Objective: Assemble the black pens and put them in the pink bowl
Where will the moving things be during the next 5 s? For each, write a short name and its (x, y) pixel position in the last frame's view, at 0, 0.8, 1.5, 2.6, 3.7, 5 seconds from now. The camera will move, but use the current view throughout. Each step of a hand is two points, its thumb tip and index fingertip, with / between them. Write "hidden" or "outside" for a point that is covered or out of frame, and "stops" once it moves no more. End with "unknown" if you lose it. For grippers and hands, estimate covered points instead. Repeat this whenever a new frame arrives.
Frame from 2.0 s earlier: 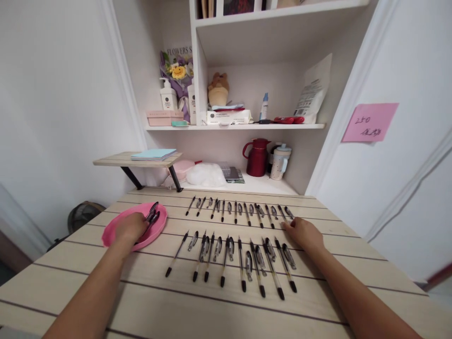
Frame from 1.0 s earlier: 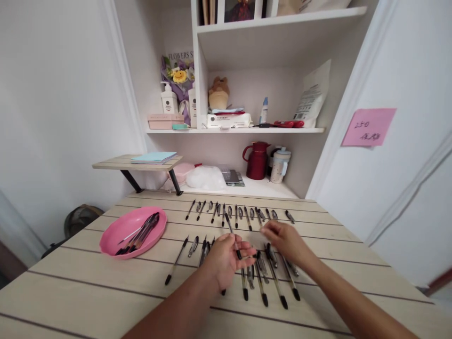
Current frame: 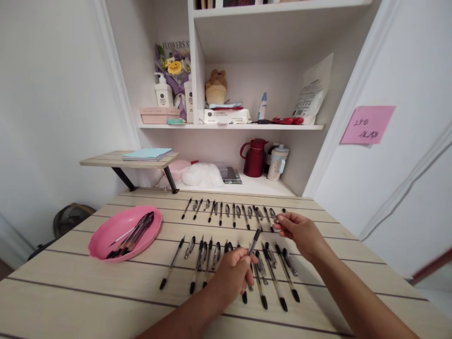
black pen with clear barrel: (252, 246) (256, 247) (260, 248) (260, 251) stops
small silver pen tip: (275, 220) (265, 225) (268, 228) (269, 231) stops
left hand: (249, 260)/(258, 263) (252, 262)/(260, 269) (257, 264)/(264, 270) (256, 265)/(263, 270) (257, 263)/(264, 271) (256, 261)/(262, 274)
right hand: (276, 218)/(277, 220) (266, 225)/(265, 219) (269, 226)/(264, 228) (269, 231)/(266, 232) (267, 235)/(265, 234) (283, 216)/(280, 207)

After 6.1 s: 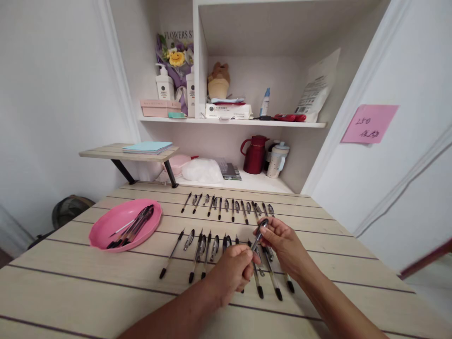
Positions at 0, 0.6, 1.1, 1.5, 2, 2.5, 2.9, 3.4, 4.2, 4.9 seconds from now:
black pen with clear barrel: (255, 245) (213, 208) (133, 220) hidden hidden hidden hidden hidden hidden hidden
clear and black pen cap: (262, 227) (224, 198) (138, 210) hidden hidden hidden hidden hidden hidden hidden
black pen with clear barrel: (286, 275) (286, 275) (286, 275) (286, 275) (286, 275) (282, 254) (248, 258) (261, 258) (267, 260) (271, 261)
left hand: (253, 251)/(257, 262) (206, 218)/(208, 215) (129, 239)/(124, 235) (148, 221)/(148, 217) (249, 278)/(257, 279) (278, 275)/(280, 279) (254, 256)/(257, 264) (262, 270)/(267, 280) (262, 269)/(268, 287) (267, 273)/(271, 291)
right hand: (260, 227)/(259, 223) (299, 223)/(298, 227) (293, 241)/(293, 246) (291, 240)/(292, 245) (293, 259)/(296, 259) (287, 273)/(292, 274) (296, 256)/(300, 252) (296, 257)/(295, 254) (282, 241)/(280, 233) (284, 240)/(279, 245)

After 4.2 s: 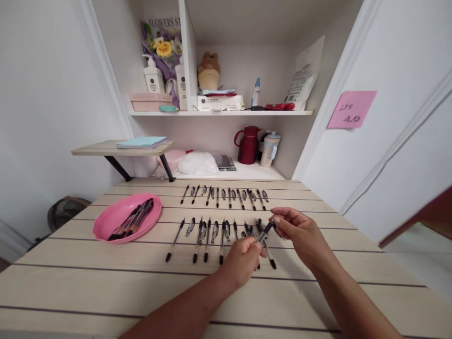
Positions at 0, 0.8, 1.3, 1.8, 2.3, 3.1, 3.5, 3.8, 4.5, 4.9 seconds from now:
clear and black pen cap: (279, 232) (279, 232) (279, 232) (279, 232) (279, 232) (279, 232) (278, 208) (277, 203) (265, 217) (263, 218)
left hand: (258, 245)/(263, 259) (262, 246)/(266, 260) (261, 246)/(266, 260) (261, 246)/(265, 260) (261, 247)/(265, 260) (258, 242)/(261, 255) (257, 242)/(261, 254) (255, 241)/(260, 253) stops
right hand: (274, 218)/(272, 212) (276, 216)/(272, 222) (275, 219)/(274, 222) (276, 223)/(271, 220) (275, 222)/(273, 223) (279, 212)/(279, 214) (274, 214)/(273, 213) (278, 201)/(273, 200) (265, 216)/(261, 215) (262, 218)/(259, 218)

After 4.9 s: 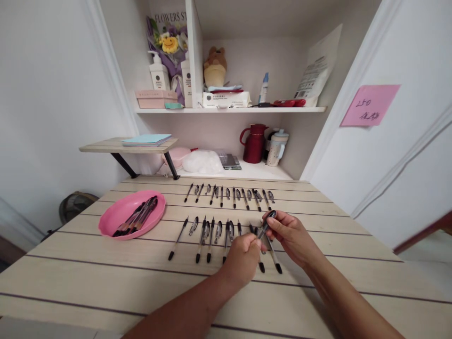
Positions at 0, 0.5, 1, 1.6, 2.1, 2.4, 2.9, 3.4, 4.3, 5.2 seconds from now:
black pen with clear barrel: (259, 235) (201, 192) (139, 211) hidden hidden hidden hidden hidden hidden hidden
clear and black pen cap: (268, 219) (211, 180) (147, 203) hidden hidden hidden hidden hidden hidden hidden
black pen with clear barrel: (266, 200) (266, 200) (266, 200) (266, 200) (259, 191) (222, 207) (231, 211) (241, 218) stops
small silver pen tip: hidden hidden hidden hidden hidden hidden hidden (259, 193) (254, 202) (257, 201)
left hand: (258, 242)/(265, 253) (194, 201)/(197, 198) (136, 219)/(134, 219) (245, 229)/(251, 231) (242, 226)/(244, 221) (229, 210)/(229, 216) (232, 219)/(237, 223) (238, 226)/(245, 230) (239, 227)/(245, 232) (241, 228)/(248, 229)
right hand: (268, 220)/(264, 220) (302, 204)/(295, 207) (292, 209)/(289, 212) (282, 198)/(284, 202) (263, 202)/(263, 207) (240, 215)/(242, 219) (276, 202)/(273, 200) (262, 195)/(262, 192) (255, 202)/(255, 196) (261, 198)/(253, 200)

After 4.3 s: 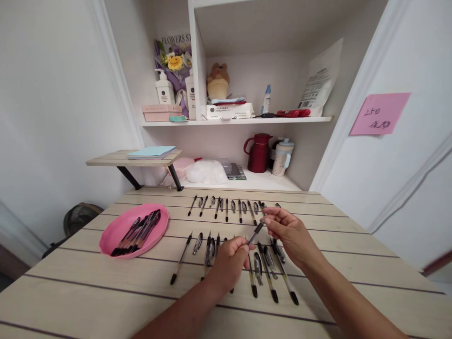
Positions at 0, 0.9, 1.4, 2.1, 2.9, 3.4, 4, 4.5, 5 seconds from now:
clear and black pen cap: (278, 205) (278, 205) (278, 205) (278, 205) (278, 205) (280, 205) (273, 211) (262, 224) (260, 224)
right hand: (264, 220)/(263, 211) (271, 216)/(262, 217) (267, 220)/(265, 221) (268, 218)/(263, 222) (267, 216)/(262, 220) (276, 208)/(281, 209) (273, 211)/(270, 206) (262, 225)/(258, 218) (263, 223)/(257, 218)

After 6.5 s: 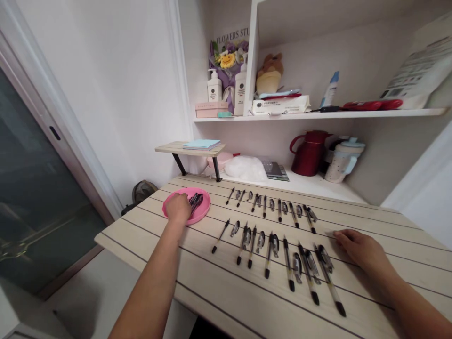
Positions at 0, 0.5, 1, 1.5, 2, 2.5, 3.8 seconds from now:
black pen with clear barrel: (329, 281) (328, 276) (293, 248) (292, 250) (298, 251) stops
left hand: (188, 200)/(187, 200) (265, 239)/(272, 238) (308, 249)/(306, 255) (294, 259)/(297, 267) (295, 255)/(299, 271) stops
right hand: (335, 233)/(337, 240) (328, 275)/(346, 296) (315, 263)/(321, 278) (343, 273)/(335, 259) (324, 228)/(319, 225) (319, 233)/(315, 236) (319, 236)/(312, 234)

